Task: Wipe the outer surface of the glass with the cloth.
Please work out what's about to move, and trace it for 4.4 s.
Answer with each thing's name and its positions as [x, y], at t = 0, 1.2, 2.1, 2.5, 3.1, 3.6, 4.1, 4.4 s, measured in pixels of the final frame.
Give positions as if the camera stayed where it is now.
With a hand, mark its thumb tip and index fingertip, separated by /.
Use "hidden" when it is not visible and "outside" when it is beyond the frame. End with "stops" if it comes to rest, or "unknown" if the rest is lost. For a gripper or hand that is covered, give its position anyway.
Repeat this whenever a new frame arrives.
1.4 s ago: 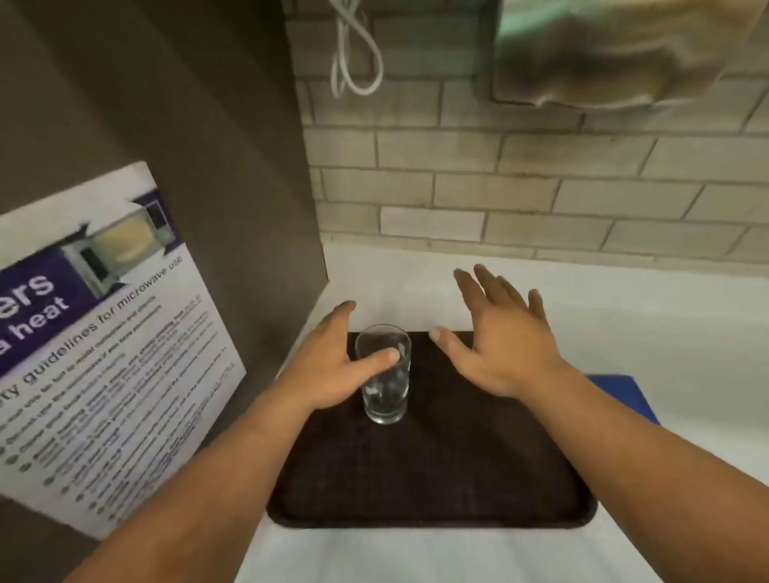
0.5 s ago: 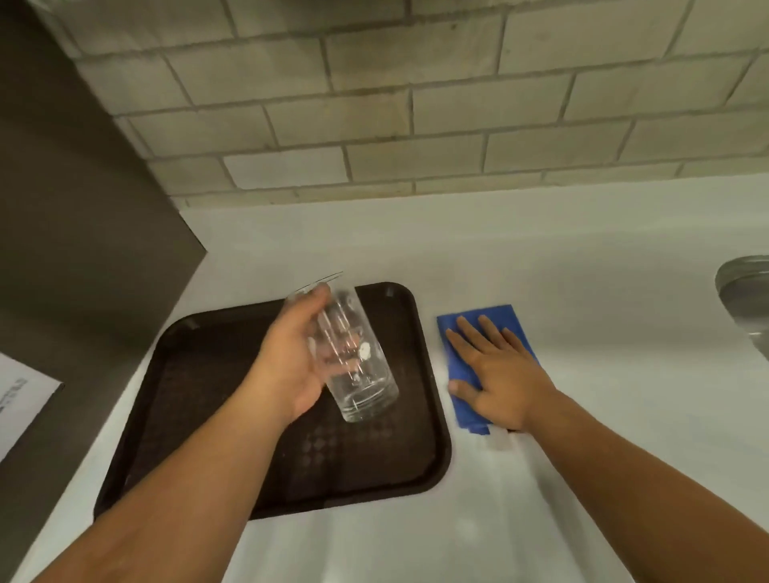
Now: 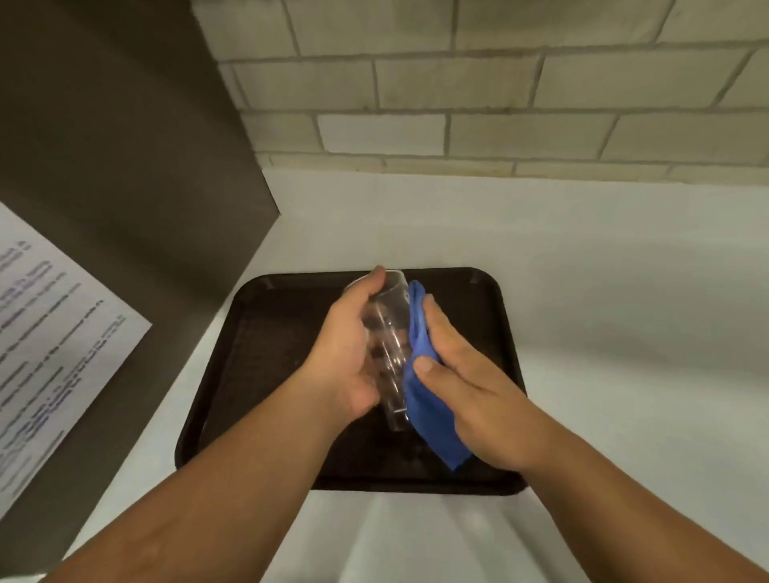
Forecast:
clear drinking glass: [389, 351] [335, 324] [328, 326] [337, 315] [321, 308] [323, 304] [326, 301] [326, 298]
blue cloth: [429, 379] [225, 298] [170, 283] [182, 283] [134, 274] [145, 276] [134, 271] [175, 249]
left hand: [391, 272]/[428, 304] [331, 248]/[372, 279] [329, 247]/[371, 276] [309, 243]/[357, 287] [299, 239]/[354, 274] [301, 233]/[344, 273] [301, 227]/[347, 272] [299, 221]/[360, 257]
right hand: [415, 367]/[407, 304] [364, 264]/[362, 304] [347, 254]/[352, 295] [356, 272]/[344, 305] [317, 312]/[325, 315] [314, 320]/[323, 318] [310, 320]/[320, 311] [339, 245]/[343, 268]

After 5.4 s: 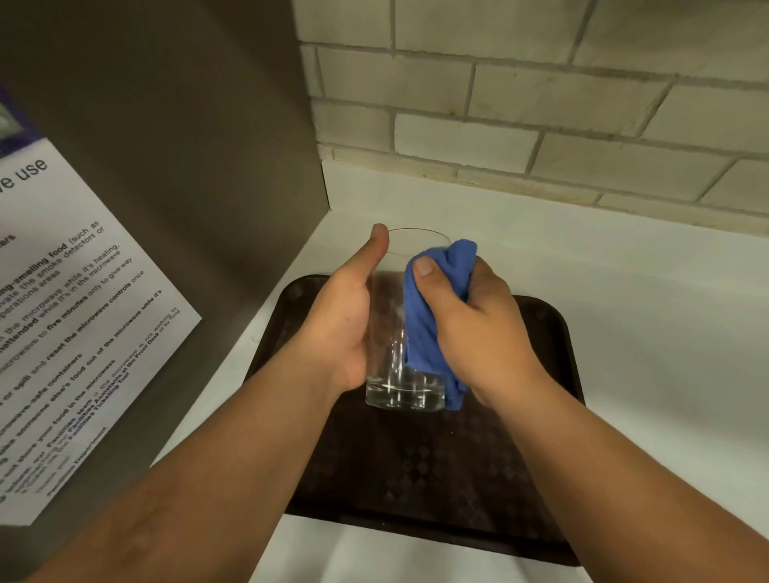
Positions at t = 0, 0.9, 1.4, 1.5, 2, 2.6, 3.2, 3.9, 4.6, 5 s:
clear drinking glass: [407, 321] [411, 305] [406, 300] [406, 305] [403, 301] [410, 299] [413, 311] [429, 300] [432, 321] [432, 314]
blue cloth: [434, 320] [451, 328] [432, 310] [427, 311] [426, 348] [453, 334] [433, 317] [444, 315] [453, 313] [453, 312]
left hand: [383, 226]/[443, 277] [386, 216]/[429, 271] [370, 209]/[440, 246] [379, 212]/[445, 254] [381, 221]/[433, 277] [392, 214]/[438, 276] [404, 228]/[421, 263] [409, 215]/[455, 264] [402, 228]/[459, 278] [406, 220]/[458, 277]
right hand: [424, 259]/[423, 285] [440, 276]/[430, 304] [422, 249]/[424, 267] [419, 250]/[419, 270] [406, 304]/[416, 323] [443, 270]/[442, 315] [428, 252]/[434, 284] [431, 251]/[440, 273] [445, 245]/[452, 277] [458, 239]/[461, 286]

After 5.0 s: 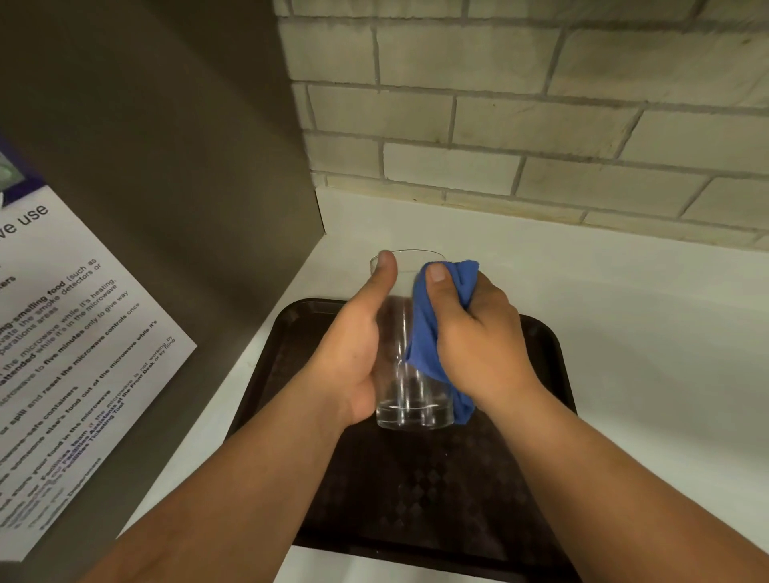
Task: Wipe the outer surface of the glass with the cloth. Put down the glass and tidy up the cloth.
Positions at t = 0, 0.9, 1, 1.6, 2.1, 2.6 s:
clear drinking glass: [412, 340] [396, 291] [389, 299] [375, 368] [402, 367] [402, 367]
blue cloth: [439, 335] [418, 380] [421, 387] [490, 297] [530, 301] [721, 350]
left hand: [389, 249]/[445, 300] [417, 281]/[403, 247] [407, 289]/[394, 251] [375, 364]/[383, 295] [524, 222]/[530, 230] [708, 278]/[711, 278]
right hand: [440, 265]/[446, 310] [440, 301]/[397, 318] [449, 306]/[401, 326] [608, 248]/[480, 257] [607, 258]/[602, 238] outside

